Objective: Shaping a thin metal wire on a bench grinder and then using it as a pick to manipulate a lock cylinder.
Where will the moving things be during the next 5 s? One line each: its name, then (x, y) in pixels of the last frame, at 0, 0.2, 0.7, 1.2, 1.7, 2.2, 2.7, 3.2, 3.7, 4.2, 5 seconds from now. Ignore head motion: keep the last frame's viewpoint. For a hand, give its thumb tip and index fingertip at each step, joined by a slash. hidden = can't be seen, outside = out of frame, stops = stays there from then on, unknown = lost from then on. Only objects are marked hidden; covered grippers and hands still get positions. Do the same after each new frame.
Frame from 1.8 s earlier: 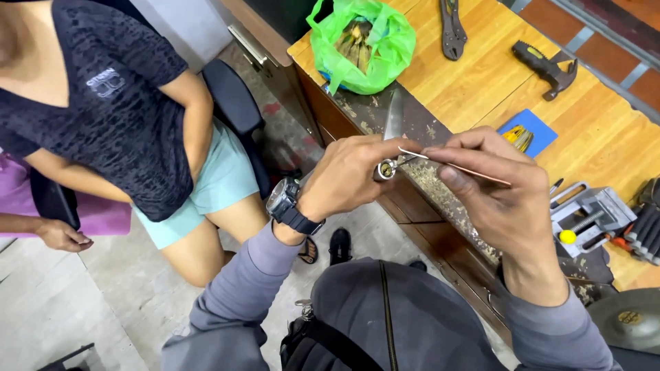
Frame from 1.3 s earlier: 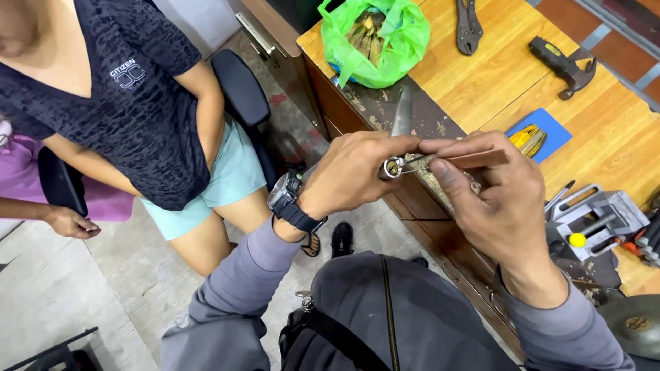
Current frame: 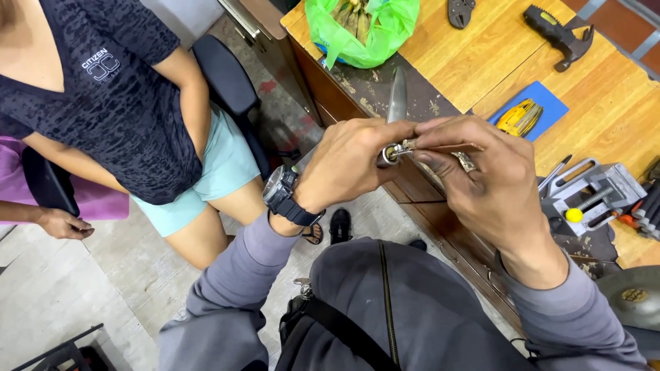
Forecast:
wire lock pick with flat brown handle: (449, 148) (451, 142) (455, 140) (455, 145) (455, 131) (452, 138) (432, 137) (449, 129) (449, 133) (449, 145) (454, 142)
right hand: (420, 150)/(423, 144) (419, 151)/(425, 139) (421, 147)/(431, 132) (438, 141)/(423, 140) (422, 138)/(429, 128) (441, 143)/(422, 139) (416, 139)/(417, 133) (417, 137)/(426, 123) (415, 144)/(423, 127) (432, 145)/(418, 140) (423, 146)/(429, 135)

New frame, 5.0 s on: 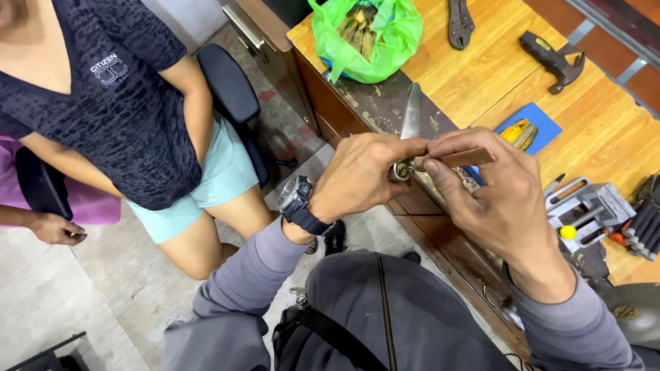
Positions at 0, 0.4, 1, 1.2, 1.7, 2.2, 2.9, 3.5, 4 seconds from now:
wire lock pick with flat brown handle: (457, 159) (452, 167) (456, 162) (462, 160) (452, 169) (461, 161) (455, 173) (460, 166) (454, 174)
right hand: (427, 161)/(433, 151) (427, 161)/(427, 161) (420, 172)/(426, 159) (426, 164)/(435, 152) (425, 163)/(427, 163) (427, 165)/(436, 158) (428, 167)/(426, 163) (423, 167)/(432, 158) (428, 164)/(429, 166)

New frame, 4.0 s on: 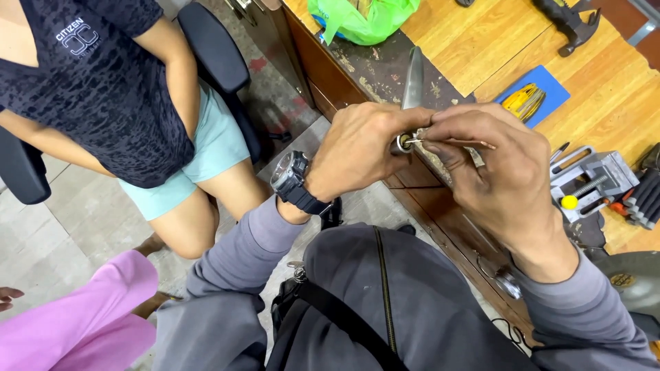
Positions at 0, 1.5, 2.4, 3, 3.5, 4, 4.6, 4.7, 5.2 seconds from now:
silver lever door handle with lock cylinder: (403, 142) (402, 145) (408, 145) (407, 145) (408, 145) (411, 147) (406, 149) (402, 147) (372, 152)
wire lock pick with flat brown handle: (460, 142) (464, 138) (468, 141) (475, 136) (475, 140) (472, 148) (472, 133) (467, 132) (412, 137)
left hand: (407, 150)/(432, 122) (408, 152)/(426, 133) (403, 152)/(439, 120) (412, 156)/(438, 125) (397, 151)/(437, 124) (403, 151)/(444, 120) (415, 157)/(424, 137) (409, 157)/(426, 130) (374, 168)/(391, 127)
right hand: (431, 132)/(433, 134) (423, 143)/(430, 133) (433, 135)/(442, 129) (436, 137)/(445, 131) (434, 135)/(450, 130) (439, 136)/(445, 136) (434, 138)/(442, 127) (429, 137)/(437, 128) (396, 141)/(396, 134)

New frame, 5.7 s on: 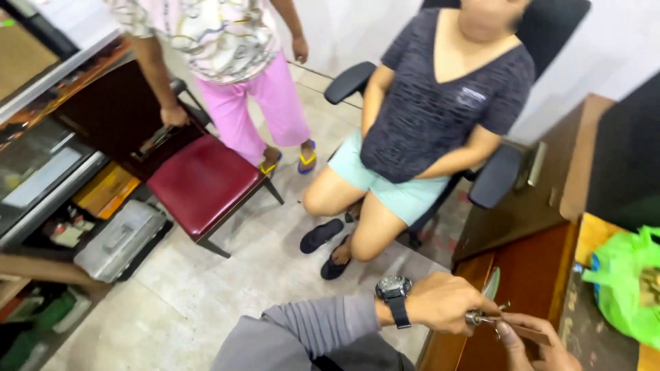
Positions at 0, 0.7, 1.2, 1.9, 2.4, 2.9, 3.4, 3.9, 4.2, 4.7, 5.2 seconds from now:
silver lever door handle with lock cylinder: (474, 315) (486, 340) (510, 355) (513, 347) (514, 351) (519, 345) (526, 351) (541, 365) (545, 366) (547, 367) (539, 368)
wire lock pick with flat brown handle: (523, 331) (536, 363) outside outside outside outside outside outside outside outside outside
left hand: (469, 330)/(500, 314) (481, 348)/(508, 341) (505, 358)/(537, 360) (500, 341)/(545, 350) (509, 353)/(544, 352) (506, 340)/(566, 354) (517, 351)/(560, 359) (529, 364)/outside (533, 368)/outside (534, 355)/outside (523, 366)/outside
right hand: (502, 321)/(502, 320) (520, 350)/(517, 347) outside (549, 367)/(556, 364) outside/(564, 368) (566, 368)/(571, 366) outside outside outside outside outside

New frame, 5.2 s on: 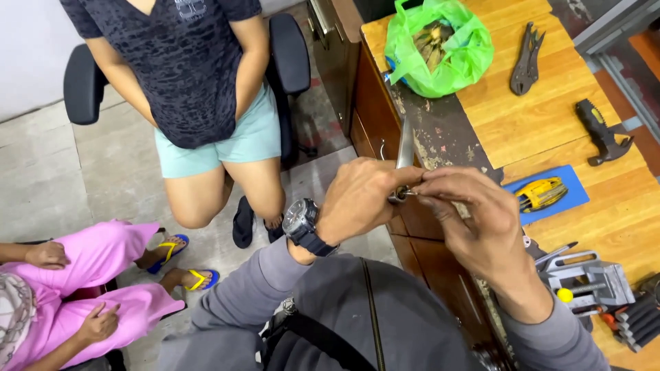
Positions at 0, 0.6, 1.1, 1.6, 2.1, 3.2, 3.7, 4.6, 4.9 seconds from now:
silver lever door handle with lock cylinder: (399, 193) (398, 191) (401, 194) (399, 206) (394, 199) (395, 185) (395, 182) (402, 186) (400, 185)
wire lock pick with flat brown handle: (443, 198) (446, 191) (445, 199) (434, 204) (430, 192) (442, 182) (444, 182) (456, 185) (464, 184)
left hand: (391, 202)/(422, 181) (395, 199)/(421, 177) (388, 198)/(427, 177) (406, 219)/(428, 195) (399, 215)/(422, 185) (403, 196)/(422, 172) (414, 187)/(423, 163) (414, 197)/(428, 170) (410, 196)/(428, 167)
right hand: (422, 193)/(419, 193) (422, 185)/(424, 181) (422, 195)/(422, 191) (417, 210)/(420, 200) (412, 203)/(418, 191) (415, 188)/(419, 180) (416, 181)/(428, 172) (427, 186)/(433, 176) (435, 181)/(445, 175)

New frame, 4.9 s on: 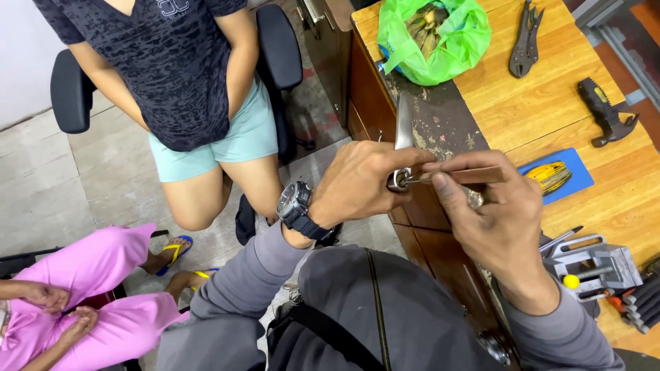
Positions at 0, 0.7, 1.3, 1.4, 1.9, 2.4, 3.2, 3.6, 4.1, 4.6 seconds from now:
silver lever door handle with lock cylinder: (400, 178) (398, 176) (404, 178) (406, 178) (411, 178) (413, 180) (413, 169) stops
wire lock pick with flat brown handle: (466, 176) (466, 173) (462, 184) (463, 184) (483, 178) (476, 188) (500, 180) (491, 168) (484, 178) (470, 173)
left hand: (410, 189)/(428, 159) (399, 190)/(429, 161) (404, 192)/(436, 164) (407, 194)/(438, 164) (422, 193)/(443, 159) (413, 195)/(445, 162) (421, 184)/(456, 150) (418, 182)/(450, 145) (422, 183)/(448, 147) (416, 185)/(454, 148)
right hand: (436, 174)/(446, 168) (430, 171)/(444, 166) (436, 181)/(440, 174) (438, 181)/(439, 178) (443, 175)/(457, 167) (447, 181)/(451, 177) (457, 166)/(480, 165) (447, 159)/(470, 155) (448, 171)/(456, 165) (445, 171)/(457, 160)

